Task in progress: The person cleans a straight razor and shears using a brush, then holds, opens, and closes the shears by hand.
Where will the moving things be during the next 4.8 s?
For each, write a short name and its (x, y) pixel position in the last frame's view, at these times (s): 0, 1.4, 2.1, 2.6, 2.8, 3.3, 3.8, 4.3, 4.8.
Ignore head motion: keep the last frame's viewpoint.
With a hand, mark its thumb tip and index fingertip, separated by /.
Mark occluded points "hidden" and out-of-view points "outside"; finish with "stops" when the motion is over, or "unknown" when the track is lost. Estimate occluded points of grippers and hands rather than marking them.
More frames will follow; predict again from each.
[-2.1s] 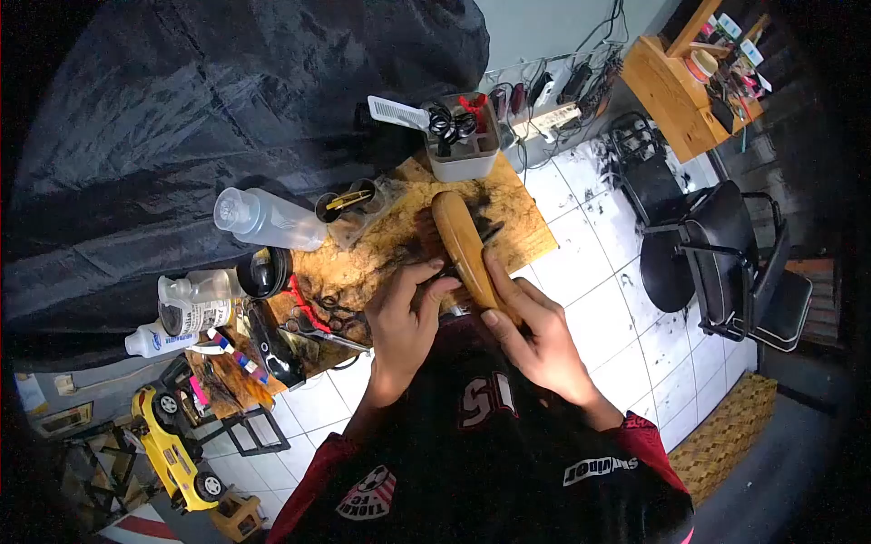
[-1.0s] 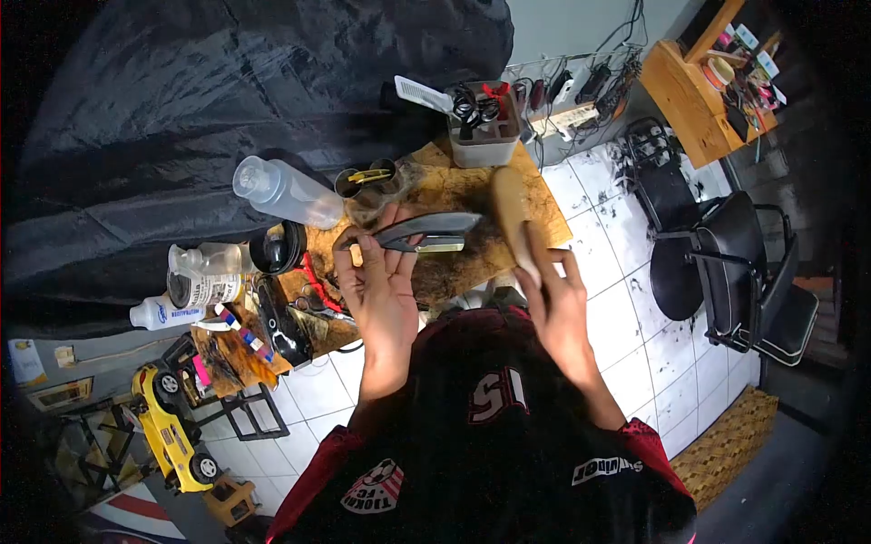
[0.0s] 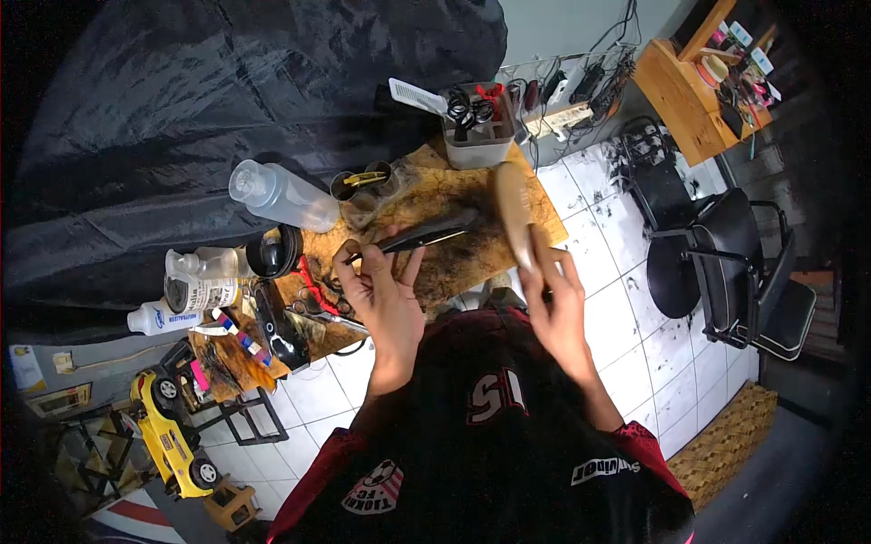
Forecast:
wooden bristle brush: (516, 222) (484, 244) (474, 294) (500, 282) (510, 260) (523, 227) (487, 260) (423, 301) (393, 366)
black straight razor: (419, 235) (505, 211) (459, 262) (453, 293) (461, 301) (444, 298) (406, 307) (380, 306) (345, 303)
left hand: (368, 252)/(364, 241) (450, 254)/(455, 240) (444, 251)/(471, 244) (446, 264)/(470, 254) (458, 268)/(480, 270) (445, 284)/(466, 279) (401, 283)/(428, 287) (362, 280)/(393, 268) (327, 276)/(355, 259)
right hand: (527, 275)/(536, 233) (516, 305)/(508, 278) (503, 327)/(512, 282) (525, 306)/(534, 267) (535, 293)/(543, 258) (539, 267)/(551, 231) (511, 288)/(510, 253) (455, 332)/(456, 294) (425, 387)/(409, 351)

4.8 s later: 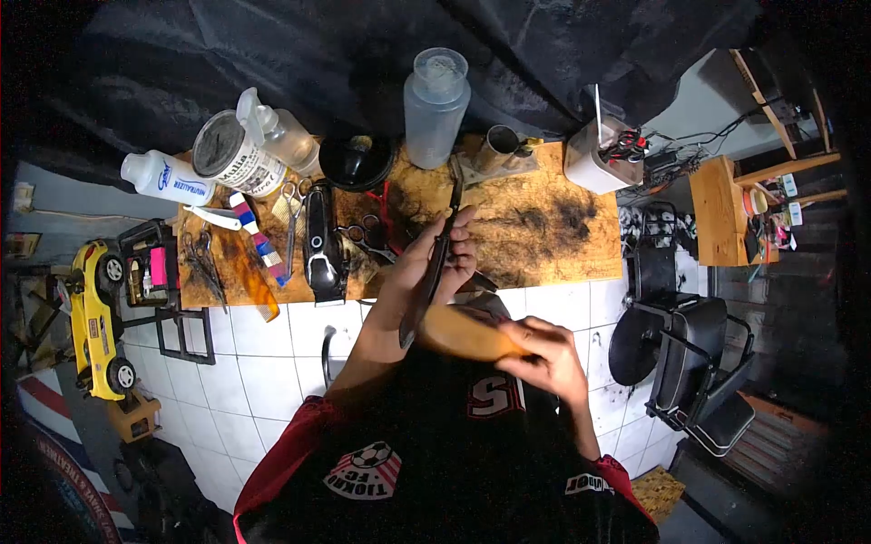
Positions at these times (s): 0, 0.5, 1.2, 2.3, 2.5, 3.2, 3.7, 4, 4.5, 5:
wooden bristle brush: (471, 336) (458, 354) (444, 342) (460, 303) (441, 370) (491, 355) (506, 356) (576, 315) (613, 271) (644, 267)
black straight razor: (441, 252) (427, 257) (409, 253) (414, 268) (406, 253) (438, 244) (449, 249) (490, 233) (591, 271) (643, 245)
left hand: (435, 215)/(474, 212) (425, 213)/(456, 210) (399, 209)/(430, 202) (423, 237)/(450, 228) (409, 226)/(436, 219) (430, 233)/(440, 209) (443, 238)/(454, 222) (496, 245)/(499, 229) (595, 277)/(598, 258) (640, 258)/(637, 241)
right hand: (496, 366)/(500, 325) (489, 383)/(490, 339) (469, 375)/(472, 339) (482, 346)/(495, 307) (475, 388)/(473, 351) (517, 387)/(525, 352) (524, 390)/(536, 352) (516, 341)/(532, 335) (613, 298)/(626, 292) (635, 292)/(654, 278)

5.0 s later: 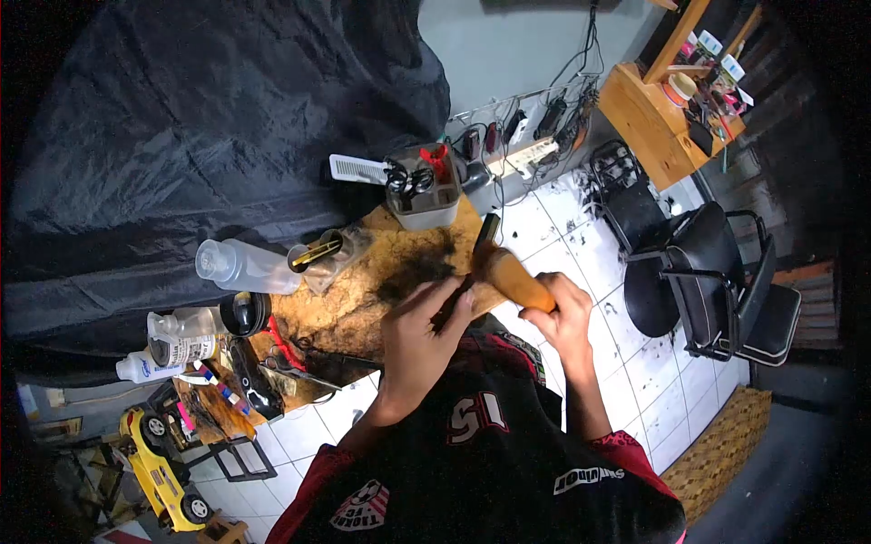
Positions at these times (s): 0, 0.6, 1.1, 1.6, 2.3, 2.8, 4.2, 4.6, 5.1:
wooden bristle brush: (516, 280) (560, 225) (583, 195) (526, 209) (509, 145) (450, 139) (439, 141) (464, 159) (420, 238)
black straight razor: (465, 279) (504, 235) (512, 239) (505, 239) (422, 170) (369, 155) hidden hidden hidden
white comb: (359, 170) (359, 170) (359, 170) (359, 170) (359, 170) (359, 170) (363, 143) (373, 149) (373, 149)
left hand: (466, 296)/(456, 278) (503, 249)/(500, 247) (520, 249)/(513, 236) (513, 245)/(510, 233) (418, 181)/(397, 163) (376, 161)/(356, 151) (382, 156)/(382, 143) (384, 209)/(385, 197) (376, 288)/(376, 281)
right hand: (513, 315)/(539, 283) (559, 252)/(573, 235) (573, 224)/(581, 215) (545, 245)/(542, 219) (507, 202)/(498, 177) (455, 185)/(441, 161) (460, 192)/(438, 174) (478, 214)/(452, 173) (415, 296)/(423, 265)

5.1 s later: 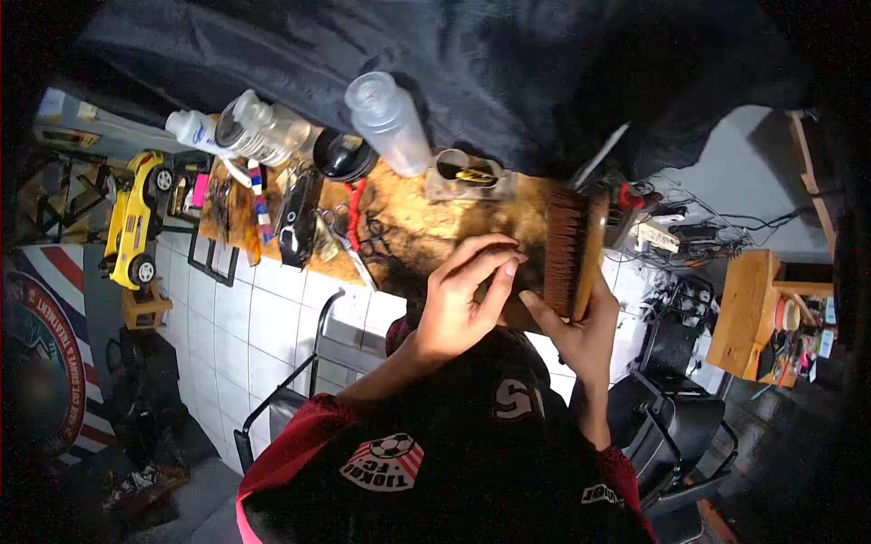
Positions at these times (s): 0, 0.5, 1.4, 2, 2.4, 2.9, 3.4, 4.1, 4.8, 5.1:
wooden bristle brush: (576, 256) (417, 257) (472, 271) (549, 274) (556, 273) (403, 291) (503, 296) (366, 310) (497, 313) (523, 366)
black thinning shears: hidden (361, 242) (390, 267) (444, 271) (447, 268) (463, 267) (427, 272) (428, 277) (448, 312) (541, 318)
left hand: (512, 264)/(515, 256) (348, 243)/(350, 232) (369, 251)/(370, 234) (391, 233)/(409, 237) (390, 234)/(403, 245) (385, 252)/(407, 248) (360, 262)/(383, 272) (361, 265)/(387, 269) (411, 313)/(417, 325) (488, 345)/(504, 351)
right hand: (530, 295)/(556, 276) (420, 299)/(443, 274) (437, 316)/(446, 293) (500, 304)/(511, 291) (503, 299)/(515, 284) (397, 338)/(432, 307) (471, 331)/(514, 319) (366, 362)/(393, 339) (490, 363)/(520, 345) (519, 398)/(554, 375)

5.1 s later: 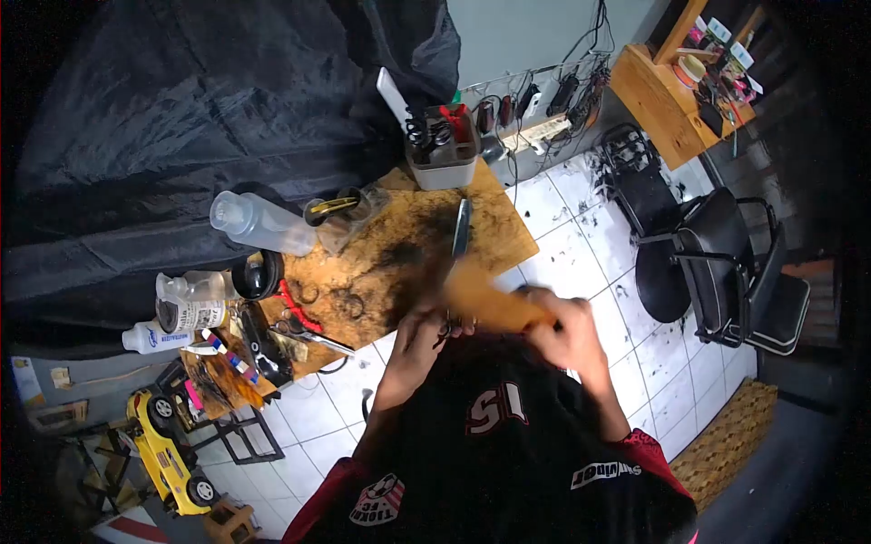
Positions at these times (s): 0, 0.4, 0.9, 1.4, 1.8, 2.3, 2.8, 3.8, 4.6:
wooden bristle brush: (493, 302) (536, 202) (528, 205) (488, 227) (447, 242) (376, 343) (392, 346) (398, 325) (458, 224)
black thinning shears: (459, 252) (488, 256) (493, 281) (460, 299) (392, 312) (346, 310) (361, 298) (394, 273) (384, 281)
left hand: (441, 309)/(462, 303) (494, 293)/(508, 291) (504, 320)/(506, 298) (447, 329)/(469, 305) (342, 339)/(400, 310) (292, 340)/(342, 330) (354, 329)/(358, 299) (374, 304)/(382, 287) (372, 296)/(390, 282)
right hand: (515, 329)/(524, 285) (564, 238)/(575, 218) (559, 242)/(561, 218) (529, 256)/(536, 236) (478, 273)/(494, 256) (400, 365)/(412, 331) (417, 376)/(425, 342) (435, 344)/(439, 306) (469, 269)/(488, 253)

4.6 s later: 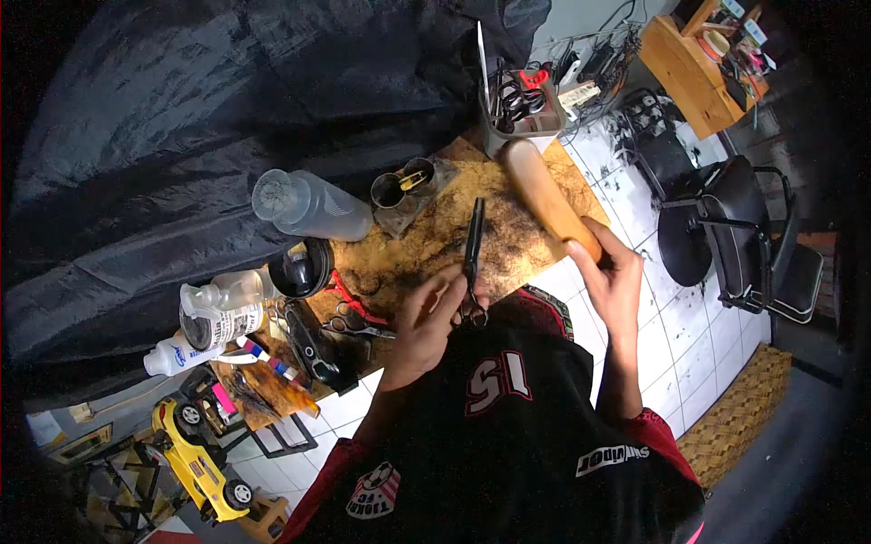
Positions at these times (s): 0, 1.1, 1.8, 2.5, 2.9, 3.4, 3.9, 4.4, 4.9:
wooden bristle brush: (548, 200) (515, 223) (462, 340) (500, 243) (476, 300) (468, 320) (474, 321) (477, 309) (475, 319)
black thinning shears: (471, 265) (459, 276) (459, 265) (457, 281) (456, 263) (459, 269) (457, 270) (458, 266) (465, 271)
left hand: (460, 283)/(474, 265) (441, 273)/(465, 265) (444, 260)/(467, 263) (408, 258)/(462, 255) (403, 254)/(452, 246) (409, 252)/(458, 243) (390, 254)/(454, 249) (421, 256)/(464, 244) (413, 253)/(473, 247)
right hand: (566, 248)/(579, 230) (544, 264)/(556, 233) (511, 345)/(508, 309) (536, 279)/(544, 256) (517, 318)/(521, 285) (516, 336)/(514, 301) (520, 334)/(519, 299) stops

